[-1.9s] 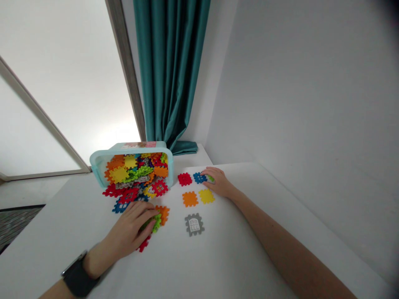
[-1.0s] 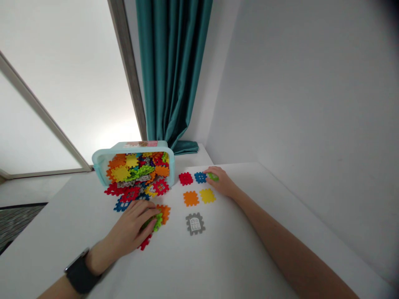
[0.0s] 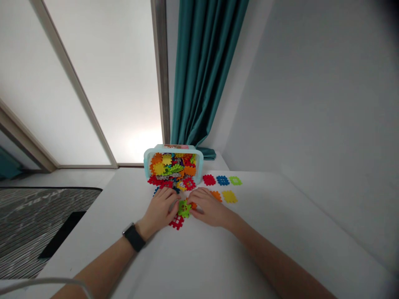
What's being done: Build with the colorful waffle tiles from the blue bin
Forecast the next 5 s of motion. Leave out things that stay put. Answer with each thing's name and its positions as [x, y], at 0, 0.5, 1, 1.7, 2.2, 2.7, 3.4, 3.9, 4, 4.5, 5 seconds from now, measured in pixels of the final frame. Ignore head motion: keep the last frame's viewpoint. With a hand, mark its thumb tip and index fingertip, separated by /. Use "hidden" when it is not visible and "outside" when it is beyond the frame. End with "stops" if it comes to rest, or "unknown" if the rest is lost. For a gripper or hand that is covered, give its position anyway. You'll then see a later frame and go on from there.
left hand: [177, 202]/[180, 203] [178, 212]/[180, 202] [178, 213]/[179, 197] [176, 212]/[178, 194] [178, 207]/[179, 199] [176, 198]/[175, 200] [179, 212]/[178, 194] stops

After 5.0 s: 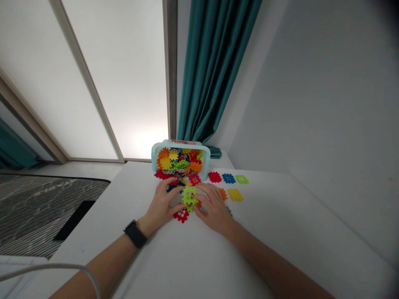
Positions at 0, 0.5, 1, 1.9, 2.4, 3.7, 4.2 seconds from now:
lime green window waffle tile: [190, 195] [190, 198] [188, 198] [190, 195] [191, 195] [243, 177] [242, 178]
left hand: [186, 205]/[185, 189] [187, 205]/[186, 195] [182, 191]/[180, 200] [187, 205]/[186, 196] [188, 206]/[187, 196] [188, 211]/[195, 200] [190, 210]/[196, 200]
right hand: [196, 204]/[193, 199] [199, 202]/[193, 200] [194, 198]/[190, 195] [194, 205]/[193, 195] [197, 204]/[194, 198] [250, 183]/[246, 176] [249, 183]/[244, 175]

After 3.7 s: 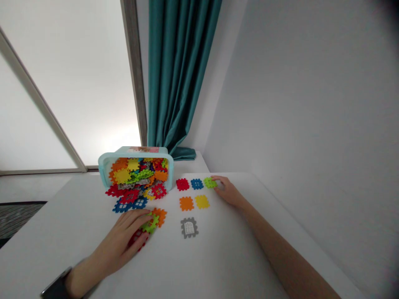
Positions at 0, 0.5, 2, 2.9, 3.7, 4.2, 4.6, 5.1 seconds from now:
lime green window waffle tile: [151, 223] [151, 223] [151, 223] [151, 223] [152, 225] [154, 222] [153, 218] [161, 224]
left hand: [144, 235]/[154, 219] [146, 233]/[155, 219] [147, 233]/[154, 221] [146, 234]/[155, 221] [145, 233]/[151, 222] [146, 235]/[154, 216] [148, 230]/[148, 208] [152, 243]/[151, 215]
right hand: [216, 188]/[213, 181] [216, 187]/[211, 179] [215, 189]/[211, 184] [208, 192]/[205, 185] [153, 234]/[153, 227] [158, 231]/[153, 225] [157, 228]/[155, 218] [164, 221]/[165, 220]

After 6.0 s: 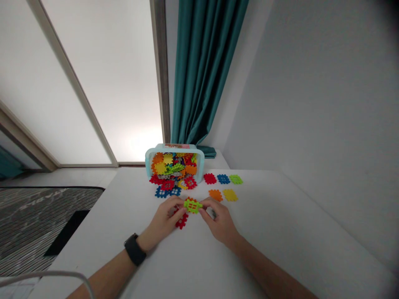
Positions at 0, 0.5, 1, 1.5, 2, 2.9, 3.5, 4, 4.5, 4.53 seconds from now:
lime green window waffle tile: [193, 205] [193, 207] [194, 207] [192, 207] [190, 206] [212, 201] [243, 185] [239, 177] stops
left hand: [187, 209]/[188, 210] [188, 210]/[188, 201] [189, 208]/[190, 210] [189, 214]/[189, 205] [186, 217]/[184, 210] [210, 211]/[209, 203] [239, 193]/[240, 187] [232, 182]/[233, 178] [235, 185]/[235, 175] [235, 185]/[236, 175]
right hand: [200, 209]/[197, 208] [198, 205]/[196, 202] [199, 205]/[196, 203] [202, 213]/[194, 213] [197, 216]/[192, 209] [219, 210]/[213, 203] [250, 193]/[247, 187] [245, 183]/[242, 177] stops

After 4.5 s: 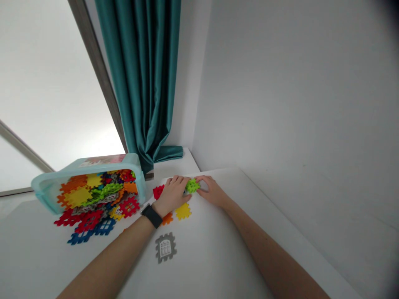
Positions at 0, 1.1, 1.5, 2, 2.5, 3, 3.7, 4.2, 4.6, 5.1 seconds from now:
left hand: [189, 195]/[191, 182] [189, 192]/[191, 182] [189, 192]/[191, 182] [189, 192]/[190, 182] [189, 192]/[190, 181] [189, 192]/[190, 181] [188, 192]/[190, 179] [190, 193]/[191, 178] [193, 191]/[193, 180] [182, 201]/[186, 190]
right hand: [199, 190]/[196, 183] [202, 190]/[195, 186] [201, 189]/[196, 184] [201, 190]/[197, 186] [201, 190]/[197, 186] [201, 191]/[198, 188] [201, 190]/[198, 188] [206, 187]/[201, 184] [207, 186]/[203, 182] [197, 200]/[191, 199]

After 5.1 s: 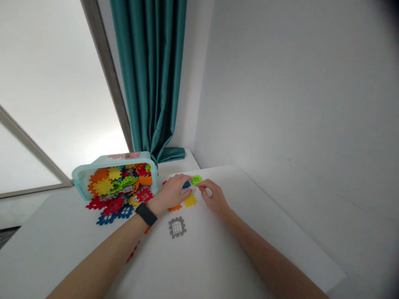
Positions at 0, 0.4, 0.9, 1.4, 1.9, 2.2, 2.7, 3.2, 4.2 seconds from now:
orange waffle tile: [147, 229] [147, 229] [147, 229] [147, 229] [144, 218] [143, 218] [137, 224] [139, 222] [146, 230]
left hand: [190, 191]/[193, 182] [163, 203]/[167, 197] [126, 217]/[132, 213] [130, 224]/[137, 219] [131, 228]/[137, 219] [135, 235]/[136, 214] [131, 237]/[127, 221] [130, 237]/[129, 218] [139, 246]/[138, 227]
right hand: [202, 190]/[198, 189] [180, 196]/[173, 197] [151, 216]/[144, 219] [148, 231]/[143, 223] [150, 218]/[145, 222] [143, 220]/[132, 218] [145, 232]/[133, 220] [147, 232]/[139, 225] [148, 226]/[145, 223]

